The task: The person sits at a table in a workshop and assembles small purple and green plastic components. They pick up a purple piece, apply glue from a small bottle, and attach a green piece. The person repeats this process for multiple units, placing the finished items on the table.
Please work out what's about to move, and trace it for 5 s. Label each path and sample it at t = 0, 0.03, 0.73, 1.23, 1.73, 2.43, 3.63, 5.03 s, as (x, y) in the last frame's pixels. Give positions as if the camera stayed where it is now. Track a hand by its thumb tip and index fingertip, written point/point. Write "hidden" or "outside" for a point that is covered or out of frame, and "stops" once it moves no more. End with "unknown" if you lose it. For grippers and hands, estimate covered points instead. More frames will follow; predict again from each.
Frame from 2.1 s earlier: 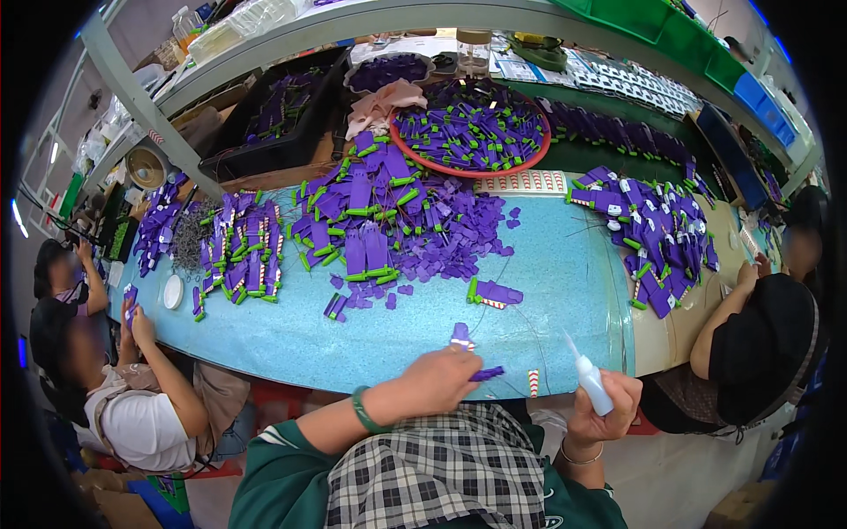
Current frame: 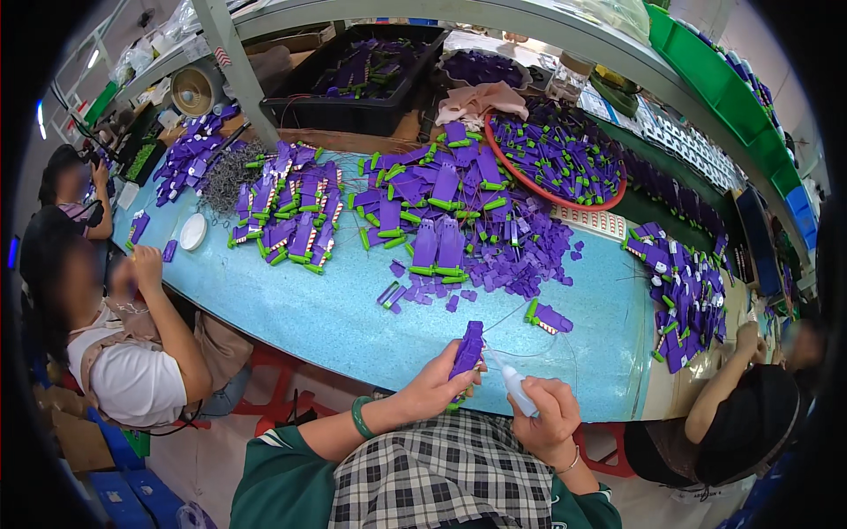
small white glue bottle: (517, 389) (518, 390) (515, 395) (511, 395) (510, 398) (503, 401) (500, 405) (528, 155)
stack of purple and green plastic parts: (467, 357) (467, 357) (465, 355) (462, 354) (468, 349) (457, 345) (457, 342) (366, 203)
left hand: (474, 375)/(480, 351) (474, 375)/(479, 350) (476, 371)/(481, 346) (471, 370)/(480, 340) (474, 367)/(475, 336) (468, 360)/(475, 329) (470, 357)/(468, 330) (376, 198)/(373, 186)
right hand: (514, 393)/(523, 383) (516, 394)/(524, 384) (508, 400)/(523, 391) (510, 398)/(517, 387) (505, 400)/(514, 388) (500, 403)/(508, 392) (497, 405)/(505, 396) (505, 157)/(510, 147)

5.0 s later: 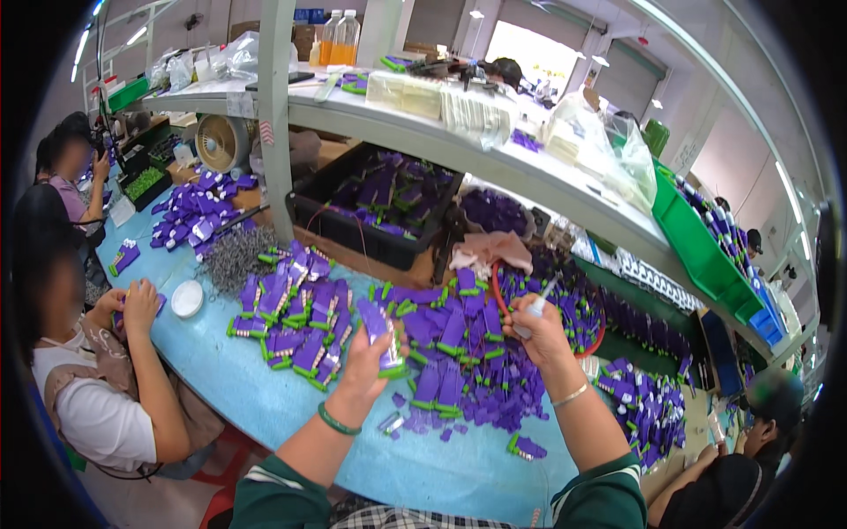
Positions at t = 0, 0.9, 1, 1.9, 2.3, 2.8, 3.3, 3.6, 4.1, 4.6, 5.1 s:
small white glue bottle: (532, 313) (448, 353) (441, 347) (460, 349) (444, 365) (458, 362) (535, 248) (540, 265) (619, 446) (607, 480) (576, 511)
stack of purple and green plastic parts: (381, 336) (408, 378) (410, 378) (430, 368) (432, 364) (435, 360) (438, 355) (437, 350) (356, 294) hidden hidden
pale pink cloth: (491, 253) (411, 334) (409, 334) (438, 343) (424, 350) (434, 350) (510, 239) (472, 251) stops
left hand: (393, 334)/(389, 320) (426, 356)/(428, 331) (428, 362)/(432, 338) (441, 375)/(442, 341) (433, 376)/(440, 342) (435, 371)/(436, 340) (445, 381)/(450, 360) (444, 378)/(450, 355) (359, 313)/(346, 286) (407, 338)/(415, 322) (514, 449)/(522, 440)
right hand: (512, 314)/(517, 304) (427, 362)/(423, 346) (424, 356)/(418, 341) (437, 350)/(445, 333) (421, 362)/(436, 349) (438, 358)/(448, 348) (514, 242)/(521, 237) (520, 262)/(526, 248) (617, 441)/(632, 419) (597, 480)/(613, 459) (562, 515)/(579, 491)

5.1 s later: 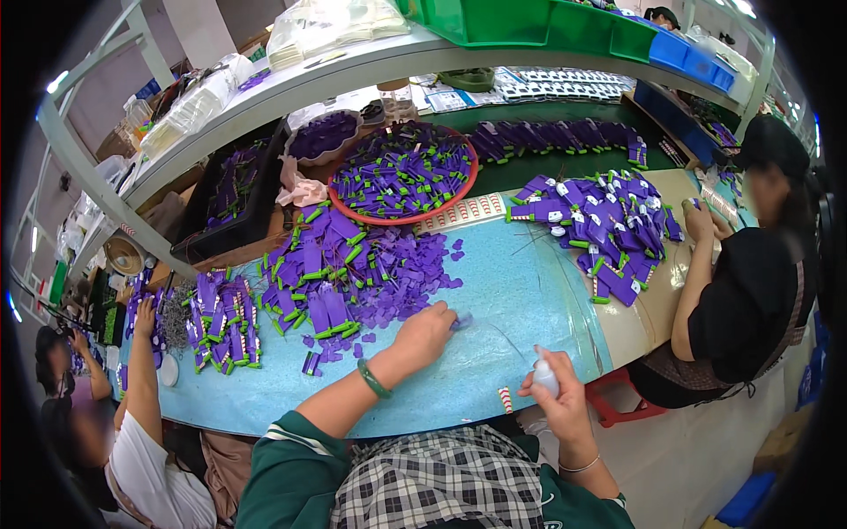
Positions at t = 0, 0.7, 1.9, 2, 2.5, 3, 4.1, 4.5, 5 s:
small white glue bottle: (545, 378) (453, 408) (431, 414) (433, 412) (456, 391) (506, 359) (415, 372) (417, 379) (419, 383)
purple and green plastic part with wire: (454, 321) (399, 388) (392, 379) (387, 377) (187, 305) hidden hidden hidden hidden
pale pink cloth: (299, 185) (299, 185) (299, 185) (299, 185) (299, 185) (306, 183) (363, 353) (325, 332) (328, 334)
left hand: (451, 333)/(453, 320) (410, 385)/(422, 375) (401, 387)/(401, 366) (396, 380)/(397, 361) (208, 306)/(190, 292) (311, 194)/(302, 183) (366, 346)/(377, 335) (318, 322)/(333, 314) (326, 328)/(330, 316)
right hand: (529, 388)/(535, 351) (451, 413)/(452, 402) (435, 418)/(424, 410) (436, 415)/(427, 408) (448, 397)/(449, 382) (501, 366)/(507, 351) (418, 378)/(406, 358) (428, 374)/(403, 368) (428, 374)/(405, 373)

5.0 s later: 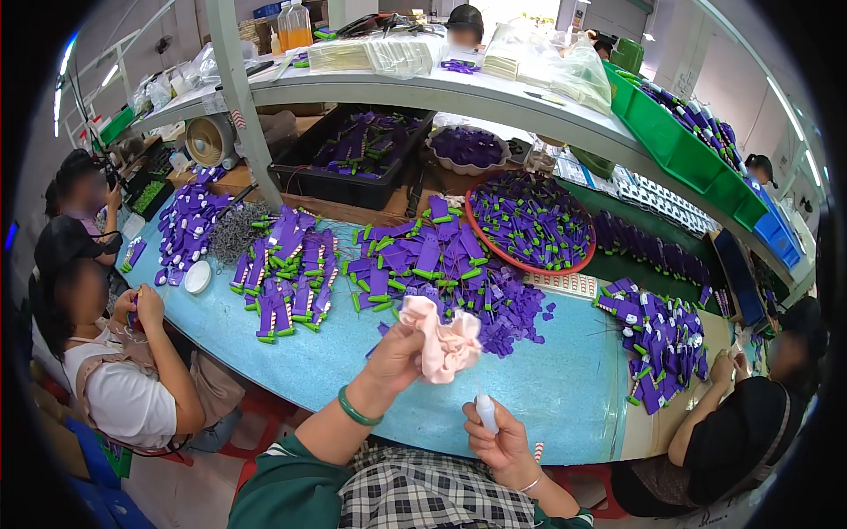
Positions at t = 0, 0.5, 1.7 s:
pale pink cloth: (442, 340) (463, 374) (472, 381)
left hand: (434, 331)/(441, 322) (463, 366)/(470, 362) (476, 374)/(484, 369)

